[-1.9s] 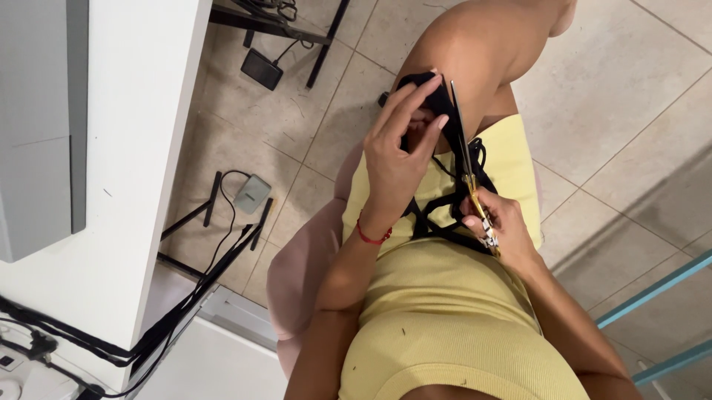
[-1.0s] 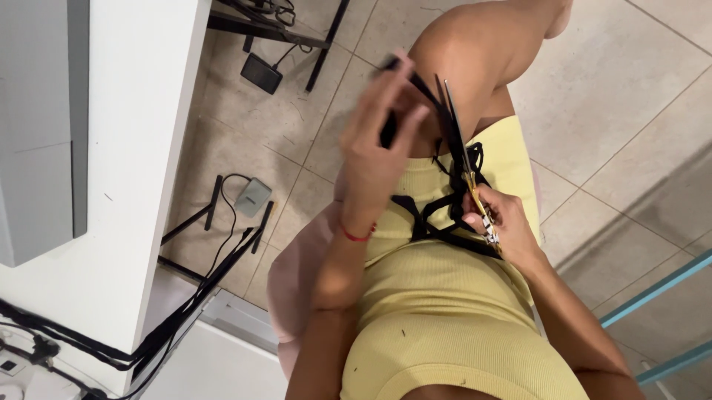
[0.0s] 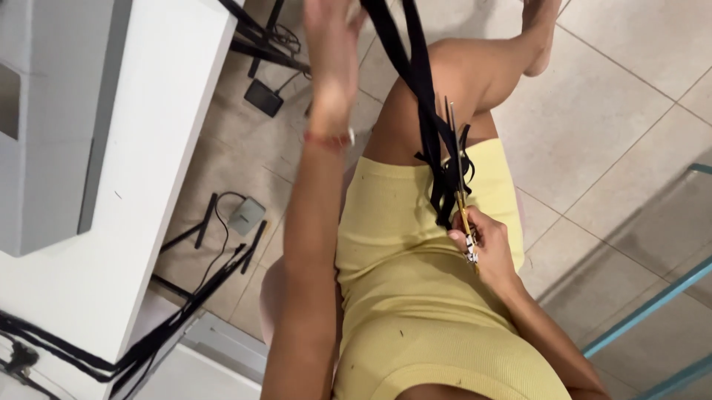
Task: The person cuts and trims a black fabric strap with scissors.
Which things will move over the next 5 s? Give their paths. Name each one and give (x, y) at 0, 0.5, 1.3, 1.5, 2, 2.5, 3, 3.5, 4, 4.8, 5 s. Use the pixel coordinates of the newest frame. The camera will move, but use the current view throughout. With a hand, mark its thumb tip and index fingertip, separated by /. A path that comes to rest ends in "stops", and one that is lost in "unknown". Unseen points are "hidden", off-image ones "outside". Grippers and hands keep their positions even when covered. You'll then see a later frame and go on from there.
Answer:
gold-handled scissors: (461, 200) (459, 201) (458, 209) (453, 212) (458, 219) (461, 218) stops
black fabric strap: (420, 94) (425, 110) (425, 120) (418, 124) (428, 147) (426, 149) (433, 156) (439, 161) (448, 160) stops
right hand: (446, 231)/(455, 232) (443, 240)/(468, 229) (448, 253)/(450, 243) (447, 257)/(450, 242) (462, 272)/(450, 241) (452, 263)/(454, 238) (458, 273)/(454, 246) (456, 273)/(453, 247) (456, 264)/(456, 246) (456, 264)/(458, 248) (457, 270)/(453, 249)

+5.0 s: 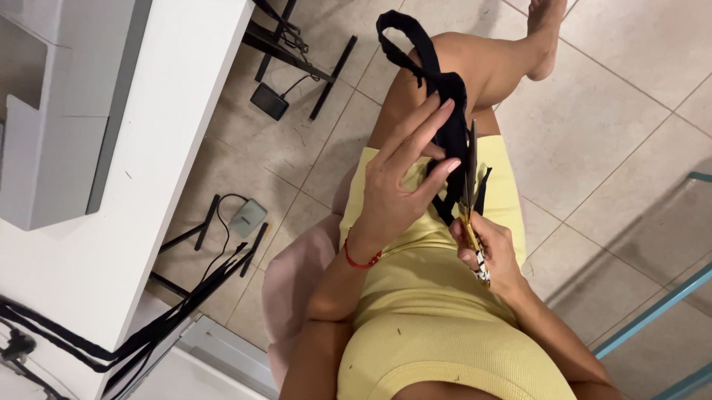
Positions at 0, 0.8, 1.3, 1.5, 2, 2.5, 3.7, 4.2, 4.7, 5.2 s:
black fabric strap: (454, 131) (465, 137) (467, 145) (465, 149) (461, 148) (454, 141) (455, 145) (456, 147) (455, 152) (453, 146)
left hand: (457, 156)/(448, 110) (468, 173)/(461, 124) (467, 176)/(463, 131) (468, 179)/(466, 135) (469, 175)/(464, 130) (459, 155)/(459, 117) (464, 167)/(461, 122) (462, 170)/(461, 126) (463, 176)/(461, 131) (442, 155)/(417, 111)

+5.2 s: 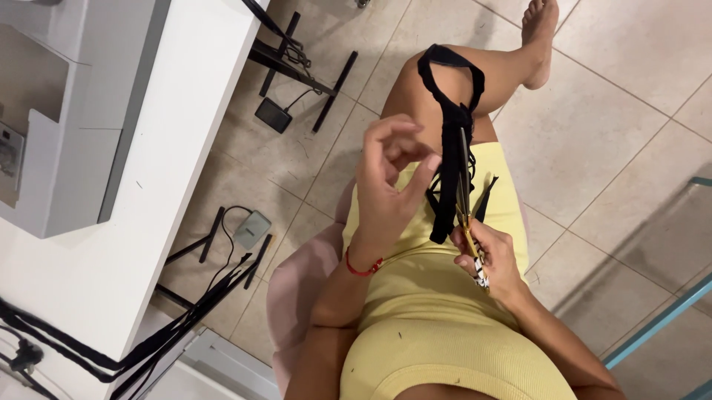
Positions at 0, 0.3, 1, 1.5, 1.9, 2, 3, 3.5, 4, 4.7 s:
black fabric strap: (452, 153) (442, 149) (436, 146) (436, 148) (439, 150) (441, 151) (438, 149) (440, 158) stops
left hand: (439, 159)/(414, 119) (443, 141)/(438, 104) (434, 153)/(432, 109) (438, 164)/(433, 115) (441, 169)/(439, 117) (443, 171)/(440, 119) (446, 171)/(443, 125) (451, 182)/(440, 123) (455, 186)/(447, 126) (457, 189)/(446, 129)
right hand: (452, 262)/(457, 249) (449, 263)/(458, 252) (455, 263)/(455, 240) (459, 260)/(455, 241) (456, 262)/(458, 245) (458, 263)/(456, 243) (456, 255)/(460, 243) (460, 255)/(466, 236) (461, 256)/(464, 240) (459, 254)/(469, 246)

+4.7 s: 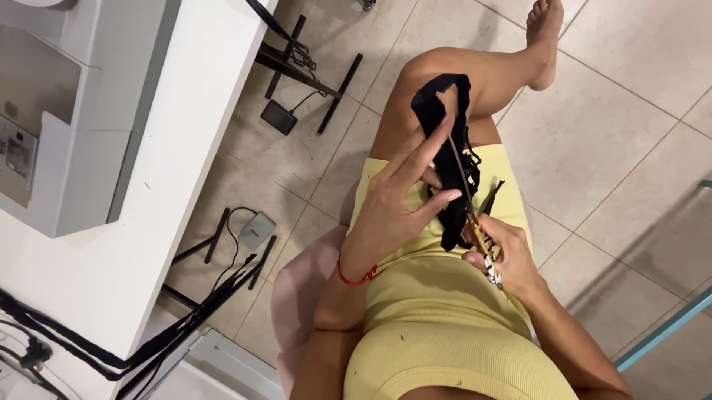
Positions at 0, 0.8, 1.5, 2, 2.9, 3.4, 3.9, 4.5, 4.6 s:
left hand: (461, 189)/(450, 129) (451, 182)/(452, 134) (445, 171)/(445, 133) (447, 178)/(448, 137) (453, 186)/(454, 142) (454, 181)/(453, 137) (455, 185)/(458, 141) (457, 191)/(459, 145) (459, 192)/(461, 146)
right hand: (463, 255)/(473, 246) (472, 264)/(465, 248) (461, 267)/(461, 252) (467, 263)/(461, 244) (461, 260)/(467, 250) (472, 269)/(463, 251) (464, 264)/(472, 258) (455, 259)/(466, 254) (454, 257)/(466, 253)

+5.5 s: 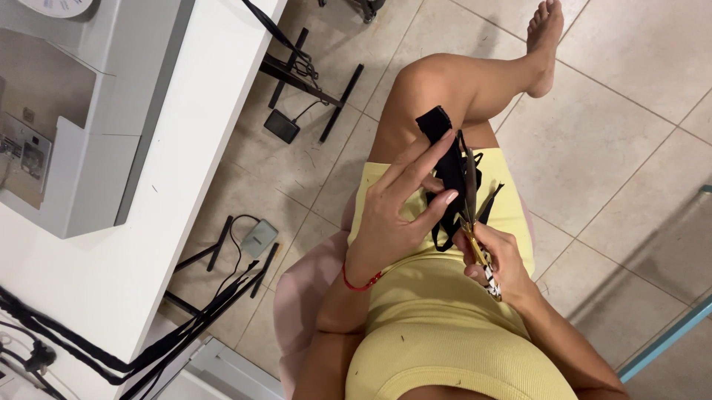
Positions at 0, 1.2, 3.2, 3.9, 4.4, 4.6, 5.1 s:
gold-handled scissors: (468, 226) (472, 227) (472, 223) (472, 208) (461, 196) stops
black fabric strap: (449, 167) (448, 167) (430, 113) (430, 131) (427, 137) (423, 136) (422, 134)
left hand: (453, 189)/(450, 142) (448, 180)/(447, 141) outside/(392, 15) (424, 134)/(419, 112) (424, 138)/(413, 103) stops
right hand: (470, 270)/(467, 259) (461, 268)/(467, 256) (469, 256)/(480, 258) (456, 239)/(474, 235) (457, 220)/(456, 234) (458, 224)/(451, 231) (456, 223)/(453, 227)

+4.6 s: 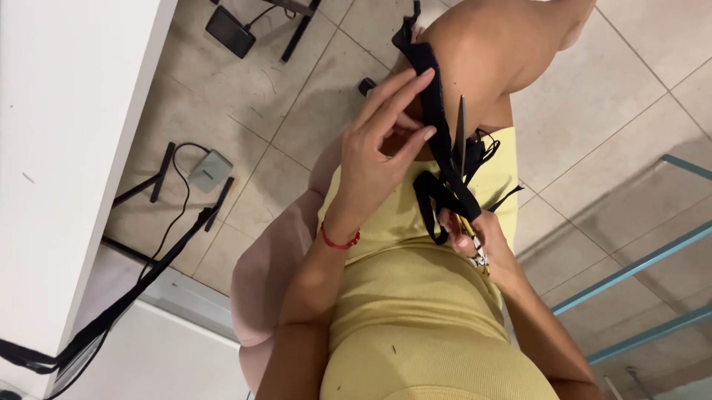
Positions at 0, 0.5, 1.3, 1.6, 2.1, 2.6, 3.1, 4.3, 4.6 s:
left hand: (431, 128)/(426, 80) (434, 128)/(428, 88) (435, 134)/(429, 92) (437, 139)/(434, 102) (438, 146)/(438, 111) (439, 146)/(437, 110) (440, 147)/(438, 110) (442, 154)/(431, 112) (441, 155)/(432, 114)
right hand: (461, 239)/(443, 230) (457, 238)/(445, 221) (457, 236)/(451, 231) (455, 230)/(456, 224) (455, 231)/(455, 223) (456, 230)/(454, 224) (452, 229)/(456, 229) (453, 233)/(446, 227) (447, 234)/(450, 231)

